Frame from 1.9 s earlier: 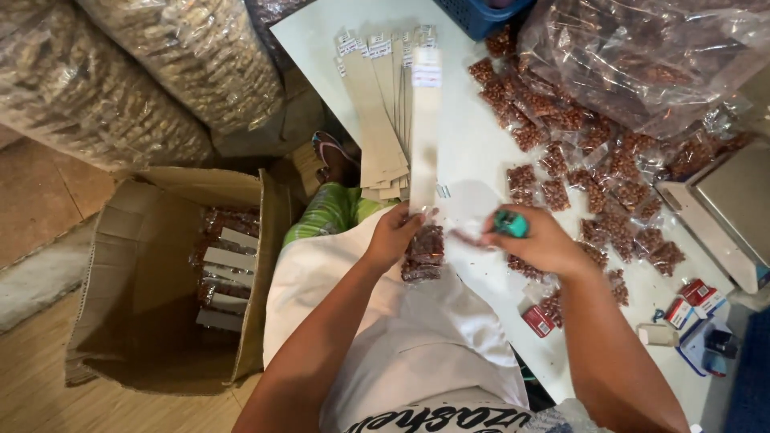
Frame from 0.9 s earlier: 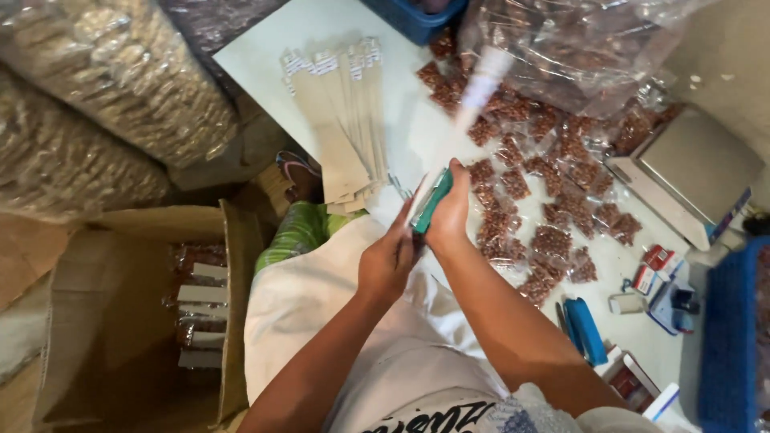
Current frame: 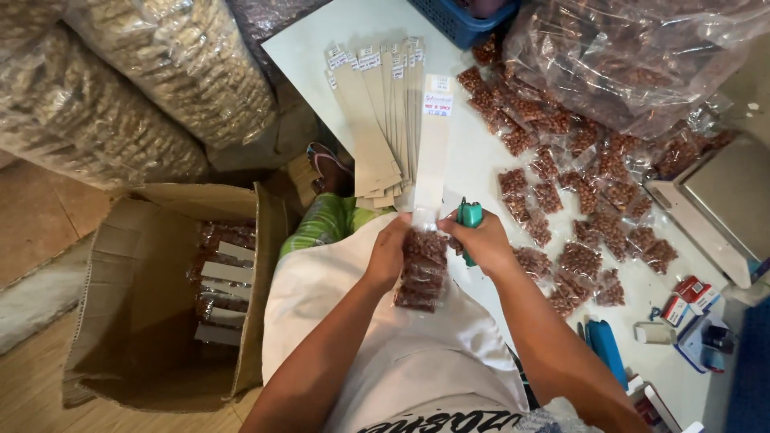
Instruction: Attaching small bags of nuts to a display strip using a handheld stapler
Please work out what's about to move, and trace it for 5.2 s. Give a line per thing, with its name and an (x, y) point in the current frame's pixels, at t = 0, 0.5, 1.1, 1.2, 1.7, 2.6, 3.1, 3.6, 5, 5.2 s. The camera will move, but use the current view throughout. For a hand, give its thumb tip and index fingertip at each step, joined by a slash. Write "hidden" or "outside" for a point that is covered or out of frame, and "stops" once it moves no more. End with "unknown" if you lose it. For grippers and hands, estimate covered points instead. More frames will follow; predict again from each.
green handheld stapler: (469, 220) (467, 199) (534, 211) (539, 218) (470, 214) (461, 197) (534, 179) (523, 194) (478, 183) (556, 183)
cardboard display strip: (430, 186) (452, 179) (413, 216) (411, 215) (429, 203) (446, 200) (405, 207) (403, 209) (426, 203) (402, 209)
small bag of nuts: (546, 196) (546, 196) (546, 196) (541, 200) (430, 246) (443, 249) (417, 238) (413, 237) hidden hidden
small bag of nuts: (513, 183) (513, 183) (513, 183) (513, 183) (513, 183) (513, 183) (513, 183) (501, 180) (430, 227) (408, 229)
left hand: (410, 220)/(421, 213) (427, 227)/(431, 203) (409, 233)/(410, 230) (410, 230)/(407, 232) (415, 217)/(426, 211) (433, 233)/(436, 202) (406, 216)/(404, 214) (404, 216)/(399, 207) (419, 212)/(419, 199) (402, 204)/(397, 206)
right hand: (442, 227)/(449, 224) (478, 154)/(467, 173) (518, 222)/(543, 215) (527, 224)/(542, 214) (447, 223)/(451, 219) (477, 157)/(465, 168) (517, 189)/(533, 184) (507, 212)/(518, 195) (483, 159)/(483, 168) (527, 190)/(537, 196)

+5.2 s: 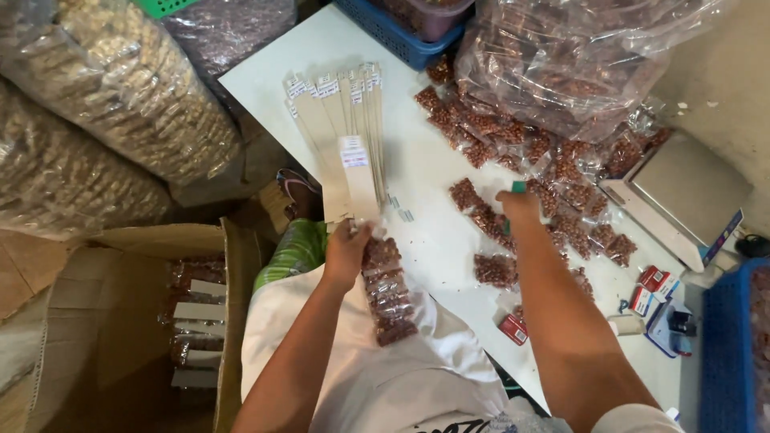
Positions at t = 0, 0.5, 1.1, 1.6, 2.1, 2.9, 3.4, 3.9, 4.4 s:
green handheld stapler: (517, 192) (509, 209) (433, 213) (419, 205) (475, 237) (430, 213) (416, 192) (453, 184) (471, 225)
cardboard display strip: (372, 233) (376, 239) (396, 232) (403, 234) (376, 238) (395, 236) (402, 240) (377, 243) (375, 243)
small bag of nuts: (484, 216) (484, 216) (392, 247) (404, 252) (383, 251) hidden hidden hidden hidden
small bag of nuts: hidden hidden (495, 251) (495, 251) (453, 246) (396, 238) (401, 242) (379, 236) (378, 229)
small bag of nuts: (464, 194) (464, 194) (464, 194) (464, 194) (464, 194) (464, 194) (448, 198) (432, 203) (463, 208)
left hand: (371, 228)/(367, 230) (375, 227)/(370, 234) (382, 223)/(387, 218) (391, 230)/(395, 203) (377, 221)/(371, 221) (381, 219)/(387, 218) (384, 223)/(388, 197) (369, 215)/(369, 220) (367, 205)/(363, 205)
right hand: (491, 202)/(501, 206) (500, 228)/(509, 224) (411, 225)/(414, 223) (433, 169)/(420, 179) (464, 246)/(485, 237) (419, 225)/(422, 225) (432, 152)/(417, 164) (439, 203)/(448, 192) (453, 232)/(473, 224)

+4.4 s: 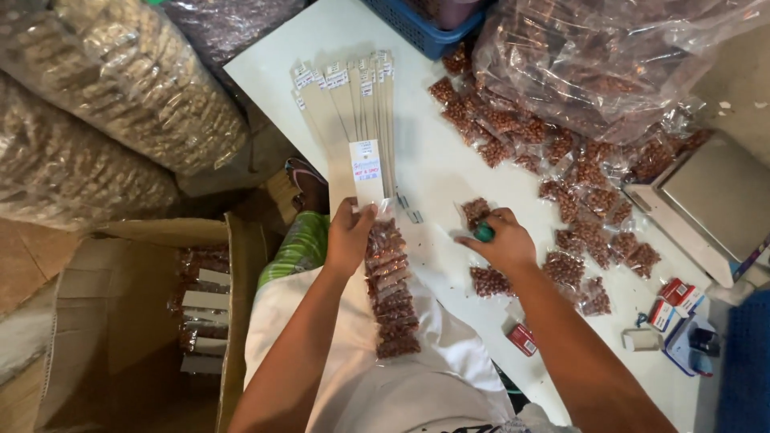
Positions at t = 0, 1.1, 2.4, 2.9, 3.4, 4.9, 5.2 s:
green handheld stapler: (482, 231) (427, 180) hidden (488, 262) (525, 231) (469, 224) (481, 211)
cardboard display strip: (381, 243) (396, 244) (199, 341) stops
cardboard display strip: hidden (331, 146) (331, 146) (331, 146) (334, 145) (410, 140) (390, 143)
small bag of nuts: (475, 212) (343, 271) hidden hidden hidden hidden hidden
small bag of nuts: hidden hidden (515, 287) (508, 266) (500, 247) (429, 273) (422, 271)
left hand: (373, 209)/(370, 208) (375, 216)/(380, 194) (218, 383)/(230, 367) (337, 203)/(323, 194) (347, 190)/(335, 195) (413, 245)/(420, 232) (406, 246)/(409, 224)
right hand: (463, 238)/(486, 229) (450, 130)/(420, 160) (534, 224)/(520, 259) (470, 271)/(493, 242) (502, 236)/(509, 236) (437, 249)/(453, 236) (450, 218)/(458, 215)

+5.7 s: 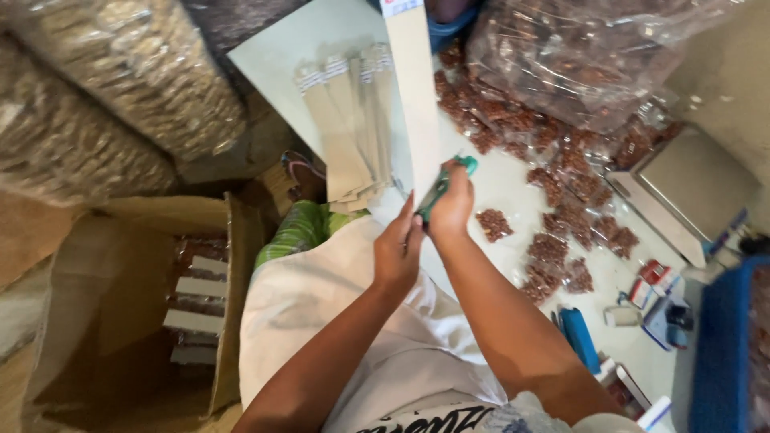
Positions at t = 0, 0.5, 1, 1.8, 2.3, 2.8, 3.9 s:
green handheld stapler: (443, 188) (514, 218) (474, 228) (457, 196) (436, 180) (529, 241) (499, 192)
cardboard display strip: (419, 108) (395, 147) (376, 125) (406, 137) (432, 101) (441, 143) (454, 127)
small bag of nuts: (412, 237) (406, 237) (391, 231) hidden hidden hidden hidden
small bag of nuts: (493, 224) (493, 224) (448, 257) (421, 233) (421, 223) (416, 260) hidden
left hand: (416, 222)/(413, 194) (387, 205)/(390, 193) (380, 201)/(382, 182) (410, 214)/(417, 213) (406, 213)/(407, 180) (411, 234)/(413, 235) (423, 226)/(427, 206)
right hand: (453, 162)/(441, 169) (507, 232)/(515, 235) (461, 246)/(473, 241) (431, 208)/(436, 201) (448, 133)/(434, 149) (507, 256)/(528, 243) (483, 176)/(474, 179)

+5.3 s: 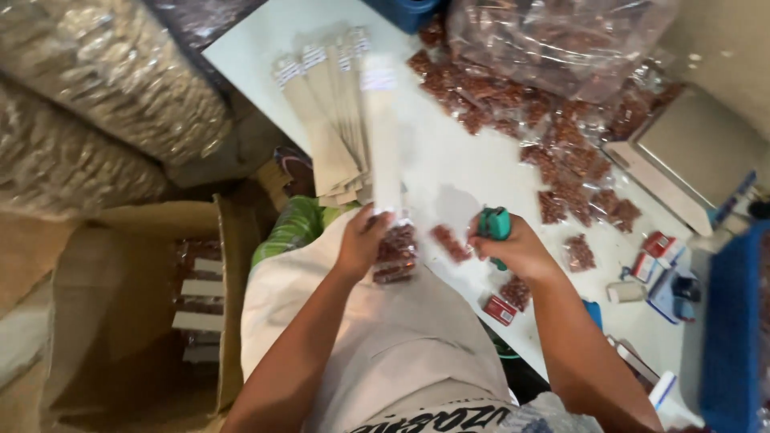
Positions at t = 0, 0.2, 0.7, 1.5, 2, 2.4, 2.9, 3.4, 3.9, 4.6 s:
green handheld stapler: (494, 226) (450, 204) (471, 170) (520, 262) (507, 233) (431, 200) (435, 192) (504, 199) (543, 223) (437, 192)
cardboard display strip: (384, 162) (417, 151) (428, 122) (372, 205) (380, 192) (396, 184) (410, 178) (399, 218) (382, 206) (402, 196)
small bag of nuts: (451, 243) (410, 242) (423, 229) (391, 258) (392, 255) hidden hidden hidden hidden hidden
small bag of nuts: (515, 292) (515, 292) (515, 292) (515, 292) (455, 262) (352, 266) (356, 271) (436, 257) (409, 249) hidden
small bag of nuts: hidden hidden hidden hidden hidden (536, 247) (536, 247) (536, 247) (533, 247) (407, 237)
left hand: (390, 215)/(388, 208) (388, 208)/(400, 208) (405, 216)/(407, 190) (375, 231)/(375, 232) (387, 229)/(376, 223) (378, 220)/(390, 225) (394, 226)/(396, 206) (401, 230)/(404, 232) (393, 223)/(382, 226) (397, 219)/(400, 207)
right hand: (471, 241)/(475, 233) (430, 222)/(432, 213) (461, 148)/(452, 156) (518, 278)/(516, 241) (491, 248)/(494, 238) (415, 218)/(415, 213) (436, 162)/(425, 174) (475, 204)/(481, 209) (542, 243)/(548, 228) (409, 219)/(421, 206)

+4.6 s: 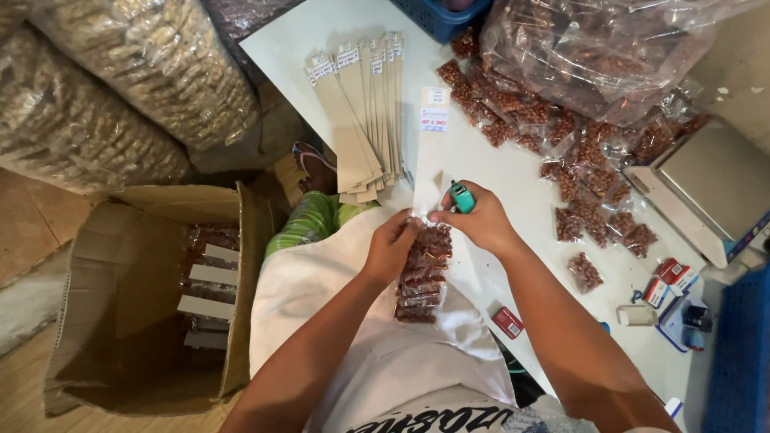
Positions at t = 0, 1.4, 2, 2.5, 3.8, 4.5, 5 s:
green handheld stapler: (462, 197) (549, 241) (467, 194) (459, 187) (536, 241) (463, 187) (448, 181)
cardboard display strip: (427, 198) (421, 205) (429, 199) (447, 204) (404, 210) (421, 202) (426, 210)
small bag of nuts: (584, 272) (500, 252) (434, 232) (446, 237) (415, 221) hidden hidden
small bag of nuts: hidden hidden hidden hidden (481, 239) (423, 225) (427, 233)
left hand: (420, 221)/(423, 209) (428, 219)/(416, 214) (422, 213)/(425, 206) (432, 218)/(440, 183) (410, 197)/(403, 199) (413, 197)/(418, 188) (416, 207)/(424, 172)
right hand: (432, 222)/(444, 210) (524, 254)/(529, 250) (439, 202)/(447, 197) (488, 148)/(471, 153) (523, 244)/(535, 232) (438, 192)/(445, 185) (479, 139)/(458, 155)

